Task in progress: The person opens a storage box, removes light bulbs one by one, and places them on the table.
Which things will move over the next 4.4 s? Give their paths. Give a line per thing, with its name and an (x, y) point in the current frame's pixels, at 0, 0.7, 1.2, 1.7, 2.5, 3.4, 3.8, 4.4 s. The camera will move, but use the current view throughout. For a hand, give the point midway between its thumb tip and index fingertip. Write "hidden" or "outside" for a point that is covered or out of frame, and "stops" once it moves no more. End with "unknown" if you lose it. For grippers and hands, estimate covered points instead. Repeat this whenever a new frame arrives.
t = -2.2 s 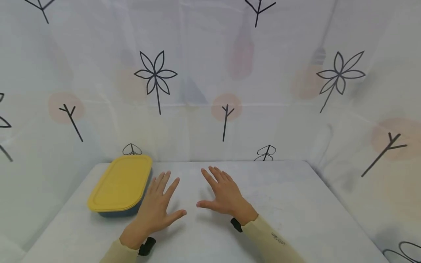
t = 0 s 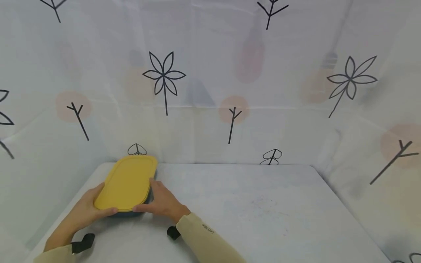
yellow box lid: (128, 183) (130, 183) (140, 182) (155, 182) (174, 181) (196, 181) (206, 181) (209, 181)
dark teal storage box: (126, 214) (129, 214) (141, 212) (157, 212) (177, 212) (200, 211) (209, 211) (210, 211)
left hand: (114, 196) (117, 196) (129, 195) (145, 195) (165, 195) (188, 194) (197, 194) (199, 194)
right hand: (146, 193) (148, 192) (159, 190) (177, 189) (196, 190) (219, 190) (227, 190) (229, 190)

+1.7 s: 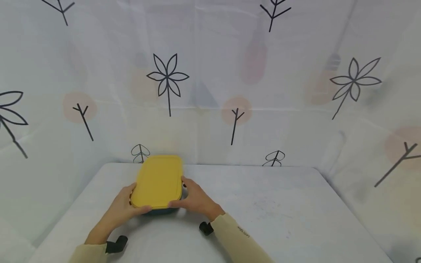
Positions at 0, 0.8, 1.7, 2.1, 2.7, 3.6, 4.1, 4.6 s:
yellow box lid: (158, 182) (177, 181) (199, 181) (208, 182) stops
dark teal storage box: (160, 212) (181, 212) (205, 213) (216, 213) (219, 213) (219, 216) (218, 217) (217, 214)
left hand: (148, 195) (168, 195) (191, 194) (200, 194) stops
right hand: (180, 190) (199, 191) (221, 191) (230, 191) stops

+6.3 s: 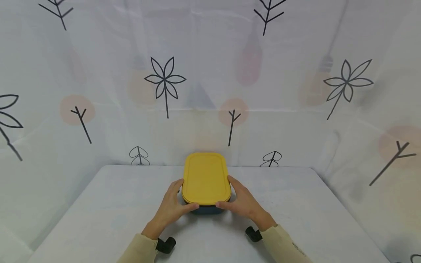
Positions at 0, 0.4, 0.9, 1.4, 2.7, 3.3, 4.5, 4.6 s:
yellow box lid: (207, 178) (203, 177) (192, 176) (177, 176) (149, 178) (144, 182) (148, 189) (148, 190)
left hand: (197, 192) (195, 190) (184, 190) (168, 190) (134, 192) (129, 195) (134, 201) (134, 201)
right hand: (228, 189) (224, 187) (211, 186) (194, 187) (162, 188) (157, 191) (162, 198) (162, 199)

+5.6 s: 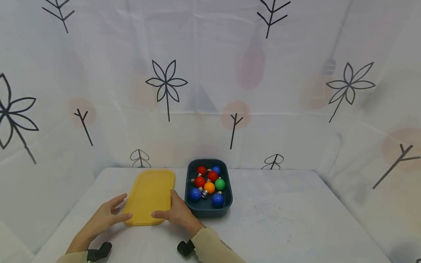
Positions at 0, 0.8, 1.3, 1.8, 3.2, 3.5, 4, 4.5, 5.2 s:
left hand: (135, 206) (144, 202) (163, 206) (187, 197) (197, 195) stops
right hand: (168, 202) (168, 194) (188, 192) (205, 185) (209, 188) stops

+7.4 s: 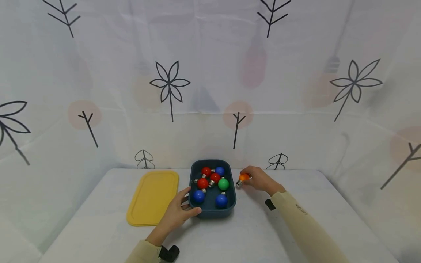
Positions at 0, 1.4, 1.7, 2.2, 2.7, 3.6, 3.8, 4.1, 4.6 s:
blue light bulb: (222, 201) (222, 201) (222, 201) (222, 201) (222, 201) (221, 200) (218, 199) (215, 199) (213, 197)
right hand: (248, 180) (248, 179) (249, 178) (242, 176) (229, 184) (221, 197) (220, 199) (217, 200) (215, 200)

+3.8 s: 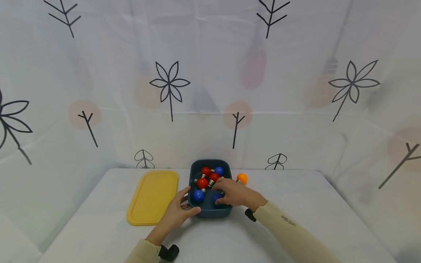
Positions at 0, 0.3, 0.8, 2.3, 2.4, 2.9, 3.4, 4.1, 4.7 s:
blue light bulb: (218, 198) (214, 198) (212, 197) (231, 175) (234, 175) (244, 176) (247, 181) (248, 184) (248, 186)
right hand: (219, 198) (216, 199) (214, 199) (235, 177) (238, 177) (247, 179) (251, 183) (252, 187) (252, 188)

